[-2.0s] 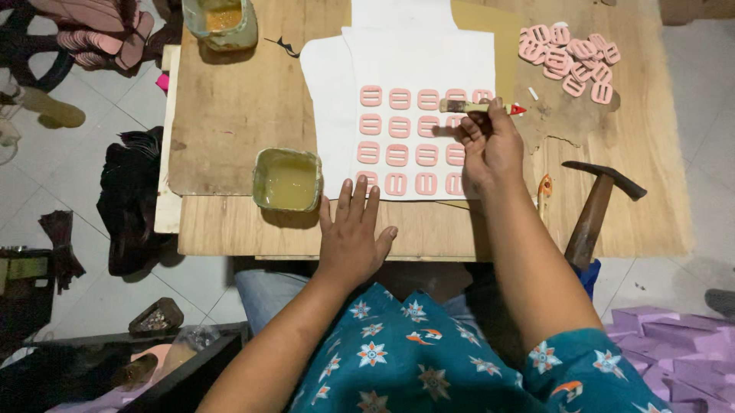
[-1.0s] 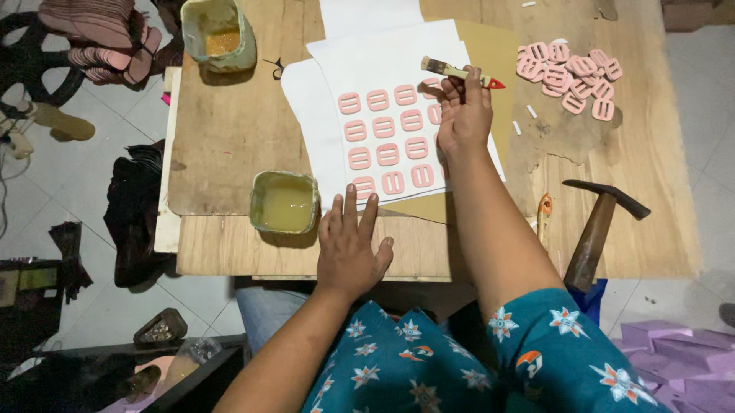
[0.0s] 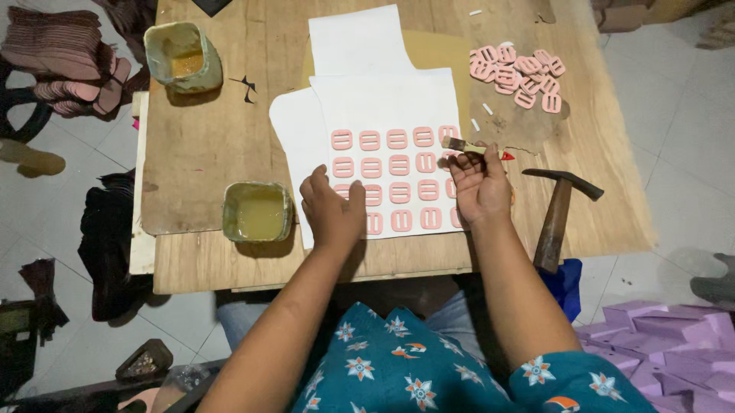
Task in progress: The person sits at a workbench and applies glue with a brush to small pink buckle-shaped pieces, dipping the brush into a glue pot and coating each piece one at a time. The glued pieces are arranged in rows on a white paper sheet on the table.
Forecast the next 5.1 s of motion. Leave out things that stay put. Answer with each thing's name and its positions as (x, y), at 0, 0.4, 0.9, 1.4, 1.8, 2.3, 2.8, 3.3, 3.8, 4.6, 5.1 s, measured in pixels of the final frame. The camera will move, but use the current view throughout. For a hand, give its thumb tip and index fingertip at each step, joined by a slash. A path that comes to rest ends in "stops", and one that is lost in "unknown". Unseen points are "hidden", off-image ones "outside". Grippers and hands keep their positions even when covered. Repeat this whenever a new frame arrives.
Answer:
small wooden glue brush with red tip: (478, 149) (476, 149) (484, 147) (478, 155) (472, 163) (384, 198) (375, 204) (375, 211) (383, 213) (370, 194) (279, 195)
white sheet with rows of pink buckles: (393, 154) (392, 157) (398, 144) (380, 136) (382, 132) stops
left hand: (359, 186)/(320, 167) (355, 180)/(322, 170) (344, 162)/(341, 157) (331, 163)/(324, 143) (345, 199)/(335, 174) (343, 237)/(336, 216) (341, 241)/(337, 219) (343, 243)/(339, 220) (341, 241)/(338, 217) (342, 244)/(338, 223) (350, 246)/(344, 223)
right hand: (496, 140)/(478, 141) (494, 140)/(477, 141) (503, 138)/(482, 138) (494, 147)/(481, 146) (490, 153)/(474, 154) (378, 206)/(377, 193) (369, 210)/(367, 200) (373, 224)/(363, 209) (378, 219)/(375, 211) (363, 201)/(366, 190) (272, 204)/(273, 192)

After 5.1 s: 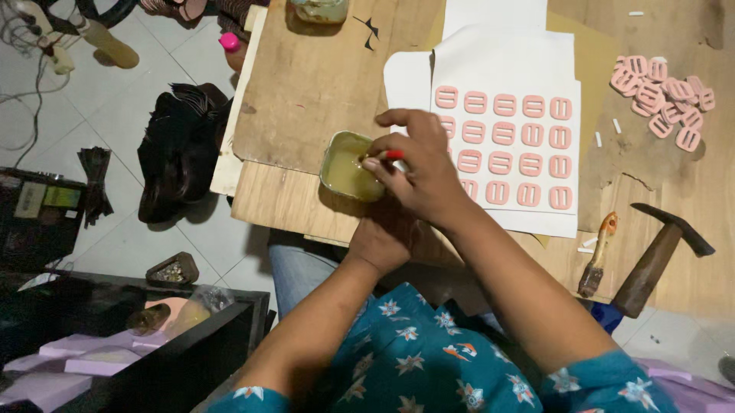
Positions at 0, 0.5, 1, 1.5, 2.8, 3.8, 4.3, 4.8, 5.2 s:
small wooden glue brush with red tip: (380, 157) (477, 154) (451, 155) (436, 196) (467, 205) (500, 172) (480, 190) (452, 165) (448, 170)
right hand: (370, 165)/(376, 153) (463, 156)/(471, 156) (437, 156)/(451, 156) (434, 205)/(429, 188) (453, 207)/(460, 198) (492, 169)/(491, 169) (470, 189)/(472, 191) (443, 174)/(446, 169) (441, 178)/(443, 170)

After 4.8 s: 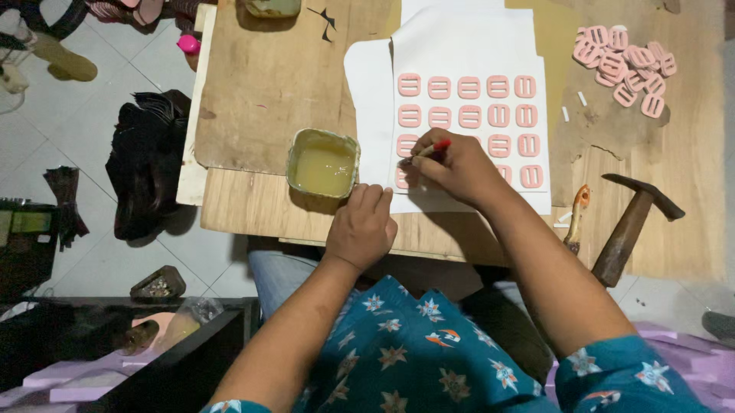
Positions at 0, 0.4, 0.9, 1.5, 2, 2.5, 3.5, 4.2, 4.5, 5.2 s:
small wooden glue brush with red tip: (425, 153) (421, 158) (407, 192) (421, 216) (432, 198) (445, 182) (444, 202) (454, 177) (443, 157) (437, 172)
right hand: (416, 162)/(420, 157) (414, 166)/(416, 158) (412, 203)/(397, 186) (408, 231)/(405, 215) (423, 208)/(418, 192) (437, 189)/(435, 181) (436, 208)/(435, 199) (440, 175)/(445, 179) (426, 160)/(442, 166) (425, 174)/(420, 180)

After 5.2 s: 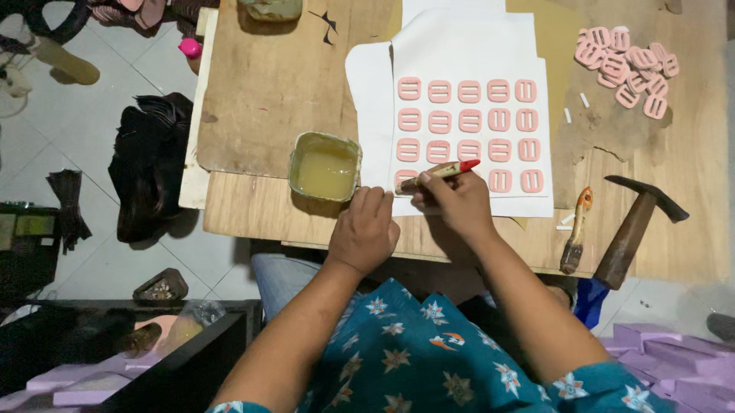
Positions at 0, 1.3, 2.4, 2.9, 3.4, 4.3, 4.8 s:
small wooden glue brush with red tip: (439, 174) (489, 176) (474, 158) (467, 161) (474, 163) (461, 176) (463, 180)
right hand: (427, 176)/(422, 183) (465, 183)/(470, 175) (461, 161)/(470, 154) (454, 169)/(459, 161) (461, 169)/(465, 162) (446, 178)/(451, 169) (450, 184)/(448, 172)

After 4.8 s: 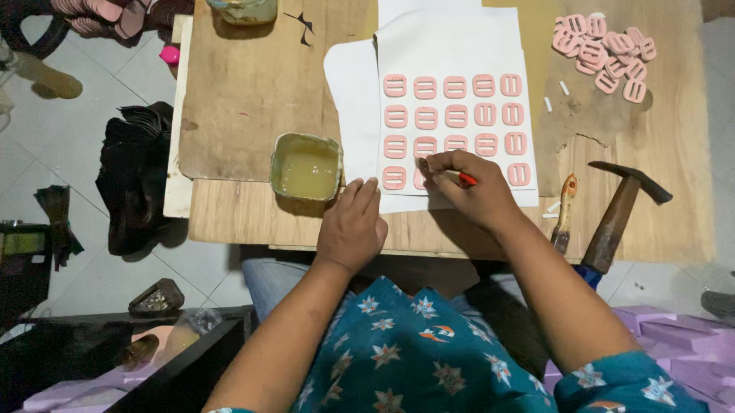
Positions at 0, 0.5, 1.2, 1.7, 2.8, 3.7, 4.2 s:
small wooden glue brush with red tip: (449, 173) (462, 196) (438, 212) (466, 193) (443, 166) (448, 204) (435, 174)
right hand: (437, 179)/(434, 167) (452, 198)/(455, 187) (432, 217)/(428, 208) (455, 197)/(455, 182) (431, 173)/(437, 161) (440, 214)/(437, 199) (422, 178)/(432, 166)

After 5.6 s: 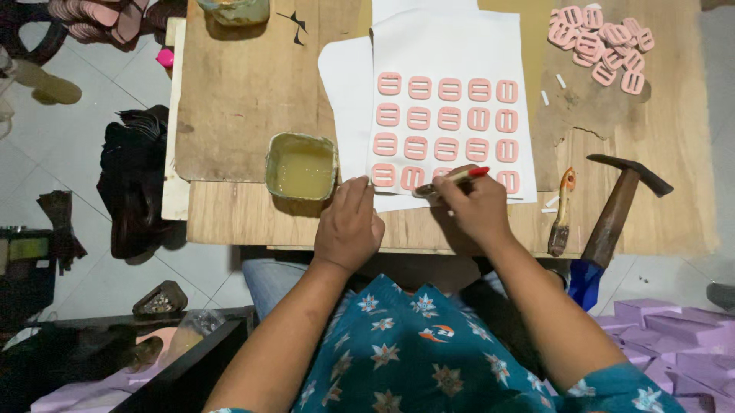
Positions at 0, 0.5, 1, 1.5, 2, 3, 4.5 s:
small wooden glue brush with red tip: (451, 181) (447, 184) (450, 184) (443, 186) (462, 171) (457, 172) (484, 163)
right hand: (438, 182)/(441, 187) (436, 182)/(442, 182) (439, 186)/(443, 182) (433, 187)/(434, 183) (453, 177)/(455, 165) (446, 170)/(447, 159) (469, 163)/(480, 157)

